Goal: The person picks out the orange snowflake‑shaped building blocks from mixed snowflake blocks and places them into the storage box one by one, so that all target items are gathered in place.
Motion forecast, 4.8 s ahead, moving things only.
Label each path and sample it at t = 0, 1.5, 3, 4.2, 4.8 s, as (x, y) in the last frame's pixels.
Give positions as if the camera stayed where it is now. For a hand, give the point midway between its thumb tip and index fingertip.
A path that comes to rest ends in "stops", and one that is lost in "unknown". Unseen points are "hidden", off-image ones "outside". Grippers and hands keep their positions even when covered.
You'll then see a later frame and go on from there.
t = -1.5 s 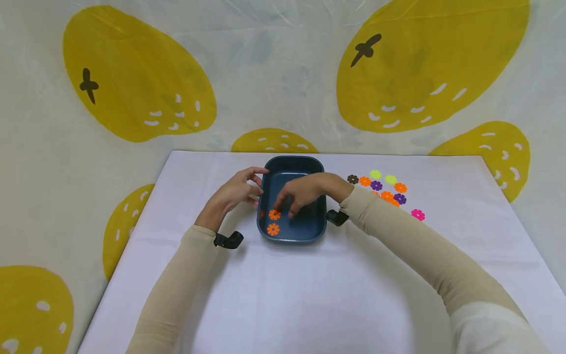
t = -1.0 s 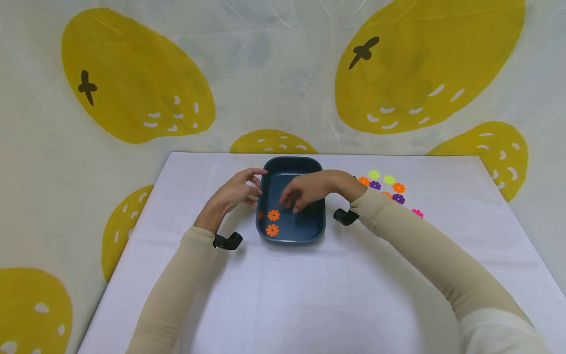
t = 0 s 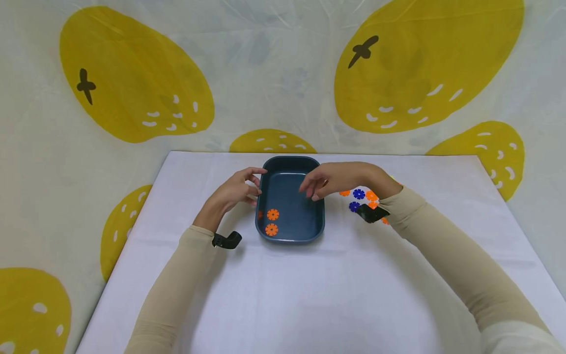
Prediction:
right hand: (313, 196) (341, 187) (351, 189) stops

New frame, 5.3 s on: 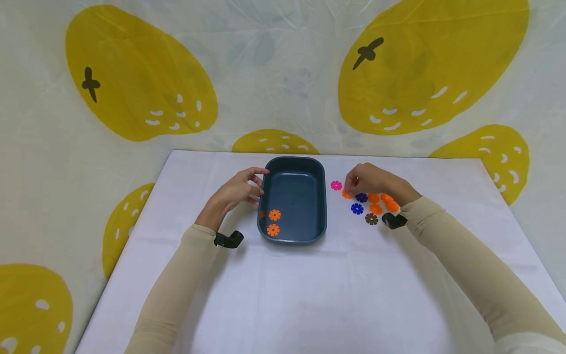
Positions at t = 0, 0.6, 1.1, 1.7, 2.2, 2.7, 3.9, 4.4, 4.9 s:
orange snowflake block: (347, 193) (345, 193) (344, 187) (338, 182) (328, 180) (318, 182) (297, 189) (290, 194) (285, 200)
right hand: (355, 193) (354, 190) (352, 184) (346, 180) (335, 179) (323, 181) (303, 189) (298, 194) (294, 202)

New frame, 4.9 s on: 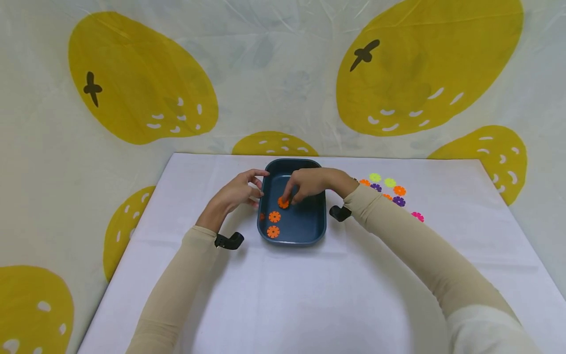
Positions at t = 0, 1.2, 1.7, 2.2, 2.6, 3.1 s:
right hand: (293, 203) (292, 200) (301, 192) (313, 187) (325, 182) (339, 179)

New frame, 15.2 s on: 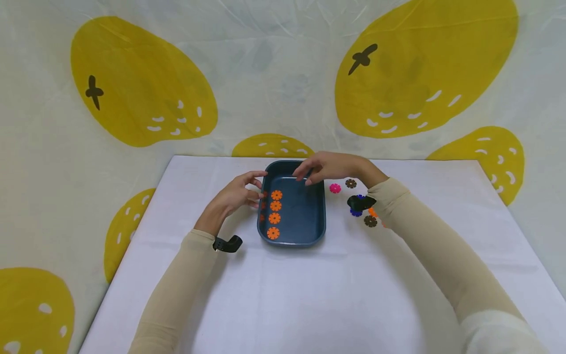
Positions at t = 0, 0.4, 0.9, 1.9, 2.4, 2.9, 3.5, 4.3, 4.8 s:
right hand: (306, 181) (324, 178) (343, 182) (372, 193) (380, 197) stops

